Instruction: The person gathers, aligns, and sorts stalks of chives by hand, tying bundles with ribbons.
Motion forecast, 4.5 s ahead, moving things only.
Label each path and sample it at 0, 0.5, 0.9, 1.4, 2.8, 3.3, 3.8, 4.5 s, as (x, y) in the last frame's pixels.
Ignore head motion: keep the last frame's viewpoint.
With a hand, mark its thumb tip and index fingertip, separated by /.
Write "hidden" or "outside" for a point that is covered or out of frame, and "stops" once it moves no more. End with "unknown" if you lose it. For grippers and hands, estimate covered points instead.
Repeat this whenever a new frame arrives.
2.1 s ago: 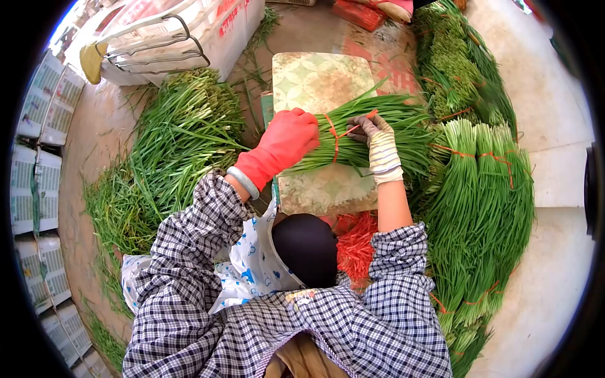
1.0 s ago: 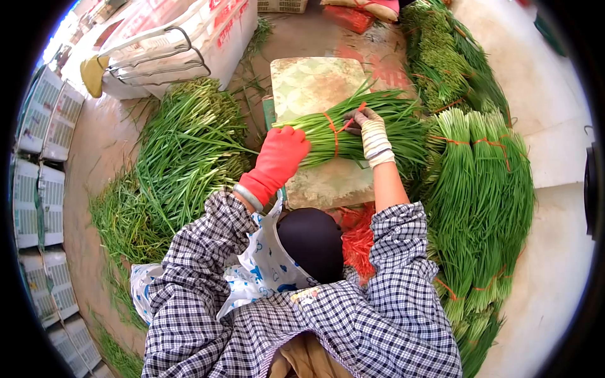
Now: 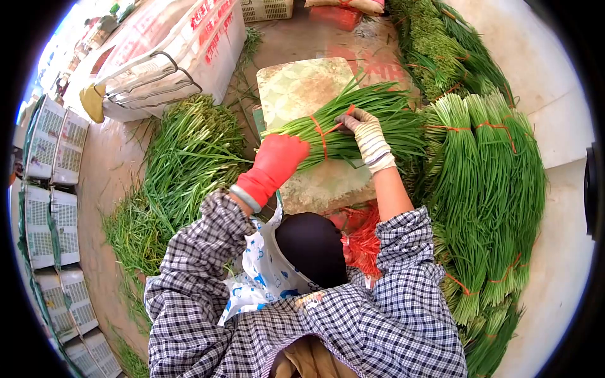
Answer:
chive bundle tied with red ribbon: (340, 132) (337, 134) (349, 125) (346, 89) (344, 138) (349, 139) (354, 135) (547, 143)
left hand: (299, 159)/(293, 155) (189, 258)/(174, 229) (330, 123)/(319, 104) (304, 101)/(304, 84) (324, 127)/(315, 103) (316, 158)/(312, 115) (317, 164)/(316, 114) (158, 229)/(132, 210)
right hand: (342, 116)/(339, 116) (338, 121)/(337, 120) (339, 145)/(340, 146) (323, 119)/(333, 97) (318, 146)/(316, 139) (308, 169)/(310, 174) (351, 163)/(352, 112) (554, 153)/(572, 135)

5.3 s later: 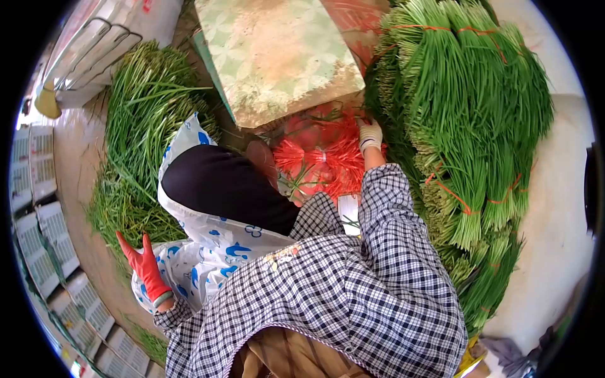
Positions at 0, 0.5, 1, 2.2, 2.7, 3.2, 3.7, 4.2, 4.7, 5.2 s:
red ribbon: hidden (360, 146) (279, 85) (225, 13) stops
single chive stalk: hidden hidden hidden (151, 85) (69, 124) (47, 246) (61, 321) (29, 235) hidden (269, 6)
left hand: (143, 235)/(116, 231) (142, 229)/(114, 224) (137, 229)/(110, 223) (130, 116)/(118, 93) (95, 127)/(92, 115) (82, 227)/(84, 223) (78, 287)/(93, 291) (105, 241)/(111, 235) (147, 206)/(144, 192) (136, 192)/(130, 177)
right hand: (359, 117)/(365, 115) (356, 144)/(357, 142) (318, 47)/(316, 46) (178, 89)/(184, 82) (110, 81)/(105, 72) (55, 193)/(57, 186) (58, 273)/(59, 268) unknown

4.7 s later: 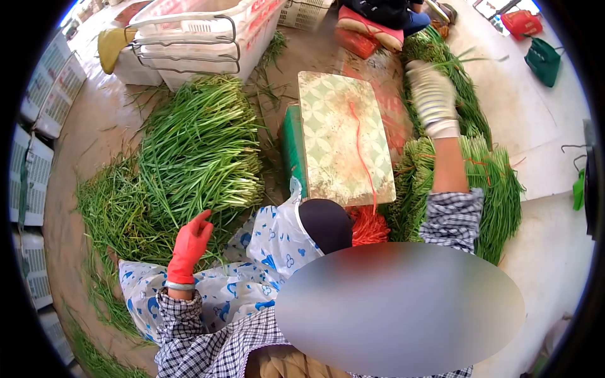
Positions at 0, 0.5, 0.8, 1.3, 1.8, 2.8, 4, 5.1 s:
single chive stalk: (452, 62) (366, 130) (356, 135) stops
untied bunch of chives: hidden hidden hidden (208, 104) (213, 109) (184, 103) (88, 151) (167, 272)
left hand: (209, 228)/(209, 214) (195, 209)/(193, 193) (198, 167)/(186, 137) (214, 126)/(215, 83) (216, 128)/(220, 91) (181, 118)/(165, 89) (157, 194)/(77, 172) (158, 288)/(161, 254)
right hand: (416, 75)/(412, 72) (323, 133)/(327, 132) (314, 141)/(316, 118) (270, 151)/(267, 115) (272, 152)/(269, 117) (197, 122)/(199, 85) (80, 149)/(50, 118) (160, 280)/(151, 253)

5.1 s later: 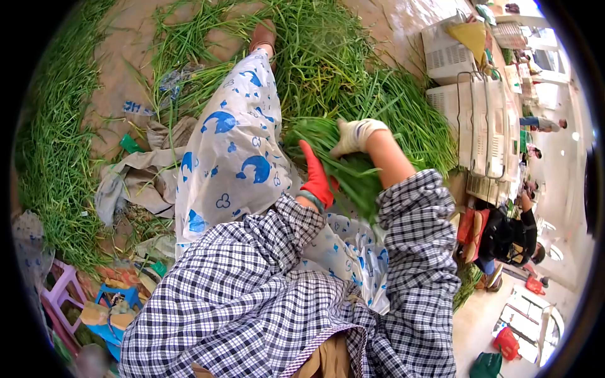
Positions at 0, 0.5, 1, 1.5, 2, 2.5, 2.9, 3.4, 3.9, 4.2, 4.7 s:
untied bunch of chives: (340, 163) (352, 164) (353, 193) (301, 181) (293, 180) (287, 184) (304, 193) (313, 219) (314, 226) (308, 227) (315, 230)
left hand: (308, 143)/(353, 148) (361, 172)/(365, 178) (285, 280)/(300, 235) (255, 278)/(265, 242) (257, 266)/(263, 233) (261, 263)/(263, 231) (270, 269)/(274, 228) (265, 260)/(282, 218) (257, 261)/(279, 224) (250, 258)/(277, 223) (250, 259)/(281, 234)
right hand: (335, 156)/(346, 129) (358, 248)/(360, 203) (444, 155)/(427, 132) (434, 186)/(433, 161) (404, 204)/(411, 185) (461, 215)/(449, 195) (422, 170)/(414, 154) (353, 200)/(362, 170) (508, 201)/(501, 195) (393, 132)/(404, 116) (415, 161)/(401, 167)

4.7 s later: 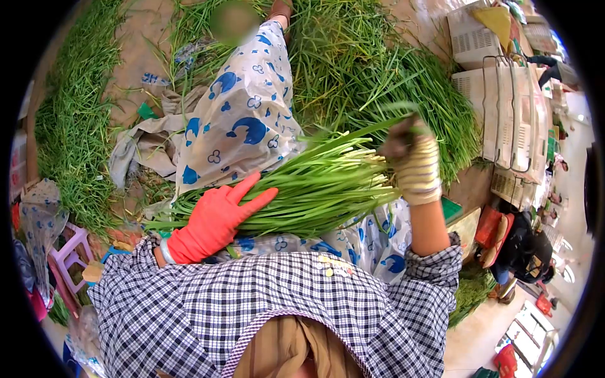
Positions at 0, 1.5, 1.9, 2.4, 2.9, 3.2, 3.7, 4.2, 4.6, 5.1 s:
untied bunch of chives: (307, 189) (319, 193) (321, 191) (319, 192) (322, 189) (322, 188) (321, 190) (318, 190) (323, 188) (304, 169)
left hand: (237, 214)/(270, 190) (244, 215)/(278, 204) (244, 218)/(279, 204) (244, 217)/(279, 202) (245, 216)/(278, 199) (243, 217)/(277, 197) (243, 218)/(277, 196) (246, 218)/(276, 193) (254, 227)/(267, 177) (244, 253)/(262, 212)
right hand: (419, 116)/(404, 123) (383, 120)/(385, 121) (413, 101)/(411, 91) (366, 171)/(364, 161) (414, 126)/(409, 120) (515, 64)/(513, 58) (405, 125)/(404, 120) (397, 127)/(393, 122) (389, 160)/(378, 146) (450, 71)/(453, 57)

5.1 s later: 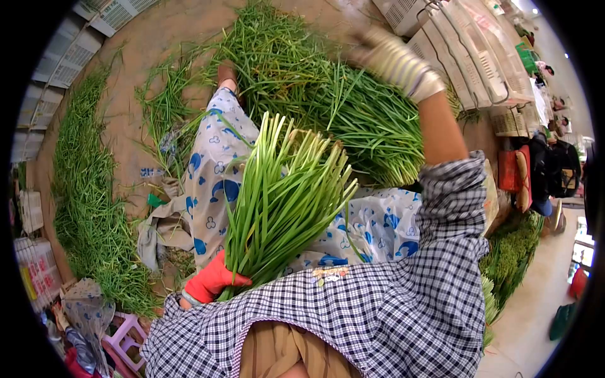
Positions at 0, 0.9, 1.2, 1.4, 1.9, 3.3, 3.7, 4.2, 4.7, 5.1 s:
untied bunch of chives: (279, 203) (278, 204) (275, 213) (276, 210) (262, 203) (261, 205) (260, 200) (259, 206) (252, 206) (251, 207)
left hand: (252, 287)/(259, 250) (257, 275)/(258, 234) (257, 272)/(260, 230) (255, 278)/(258, 235) (237, 278)/(243, 240) (248, 281)/(247, 242) (247, 280)/(245, 238) (238, 278)/(237, 245) (223, 278)/(225, 251) (226, 277)/(240, 247)
right hand: (343, 58)/(349, 41) (338, 41)/(352, 35) (283, 172)/(291, 163) (290, 143)/(291, 144) (331, 56)/(330, 40) (301, 124)/(297, 119) (289, 105)/(293, 85) (299, 150)/(304, 134) (313, 110)/(325, 100) (291, 191)/(290, 185)

